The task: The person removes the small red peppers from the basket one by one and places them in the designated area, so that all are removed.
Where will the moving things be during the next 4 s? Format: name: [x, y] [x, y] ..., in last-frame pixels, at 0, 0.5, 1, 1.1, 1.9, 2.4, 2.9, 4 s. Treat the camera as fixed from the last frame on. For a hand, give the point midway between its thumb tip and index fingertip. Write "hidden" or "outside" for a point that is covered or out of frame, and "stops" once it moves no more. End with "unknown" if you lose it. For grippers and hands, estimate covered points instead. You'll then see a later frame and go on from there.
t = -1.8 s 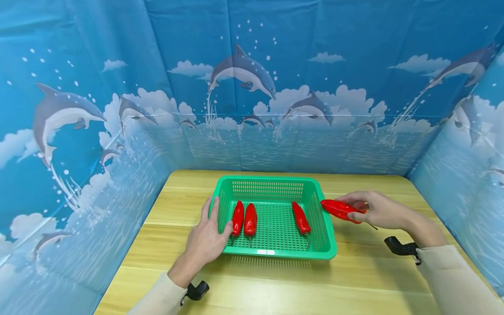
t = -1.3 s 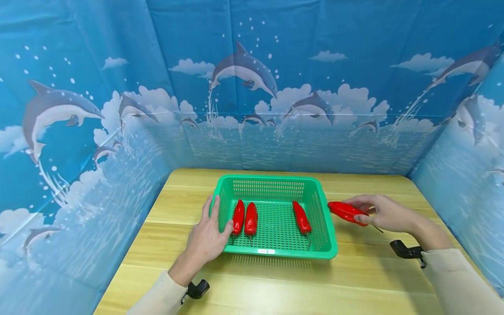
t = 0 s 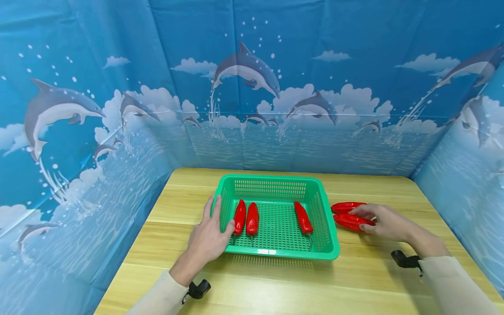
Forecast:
small red pepper: [354, 222] [355, 222] [353, 222] [353, 222] [368, 228] stops
right hand: [362, 222] [364, 222] [365, 222] [365, 222] [362, 215] [348, 209] [331, 206] [303, 212]

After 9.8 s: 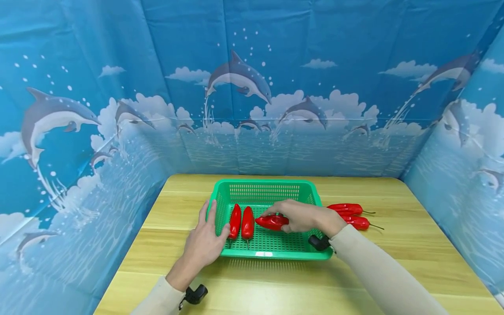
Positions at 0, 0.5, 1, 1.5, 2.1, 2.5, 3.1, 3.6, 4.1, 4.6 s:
small red pepper: [273, 222] [275, 220] [278, 215] [283, 211] [292, 211] [299, 211] [306, 210] [311, 210] [317, 212] [322, 213]
right hand: [280, 224] [281, 222] [284, 218] [289, 213] [300, 213] [305, 212] [312, 211] [317, 212] [322, 212] [326, 214]

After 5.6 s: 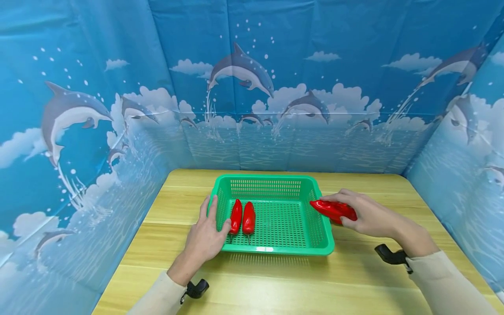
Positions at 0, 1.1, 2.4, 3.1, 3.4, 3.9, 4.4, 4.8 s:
small red pepper: [334, 211] [340, 212] [350, 214] [351, 221] [352, 223] [354, 225] stops
right hand: [337, 210] [343, 211] [355, 215] [357, 222] [359, 225] [361, 227] stops

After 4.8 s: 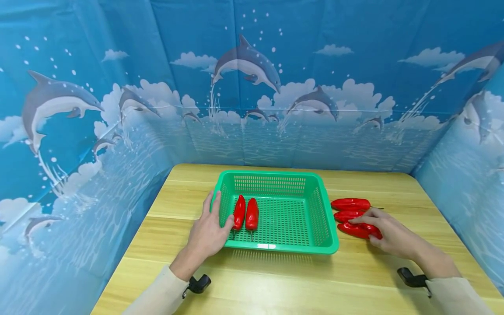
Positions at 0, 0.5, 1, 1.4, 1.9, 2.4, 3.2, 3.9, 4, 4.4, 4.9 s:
right hand: [367, 231] [368, 231] [366, 228] [365, 224] [355, 213] [343, 206] [322, 202] [304, 199] [302, 200] [294, 199] [285, 198]

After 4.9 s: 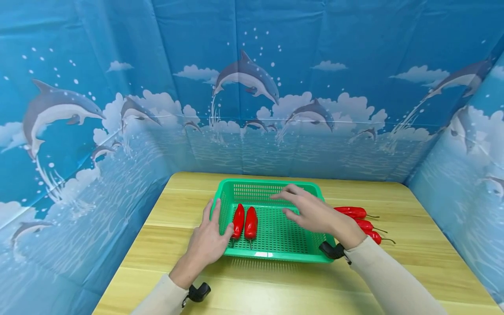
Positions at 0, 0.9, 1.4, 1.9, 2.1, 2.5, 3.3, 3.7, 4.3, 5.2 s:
small red pepper: [251, 223] [251, 223] [251, 223] [250, 225] [254, 227] [259, 226] [263, 221] [265, 222] [267, 217] [273, 219]
right hand: [284, 206] [267, 210] [259, 218] [255, 225] [256, 228] [261, 230] [266, 224] [269, 223] [270, 219] [276, 221]

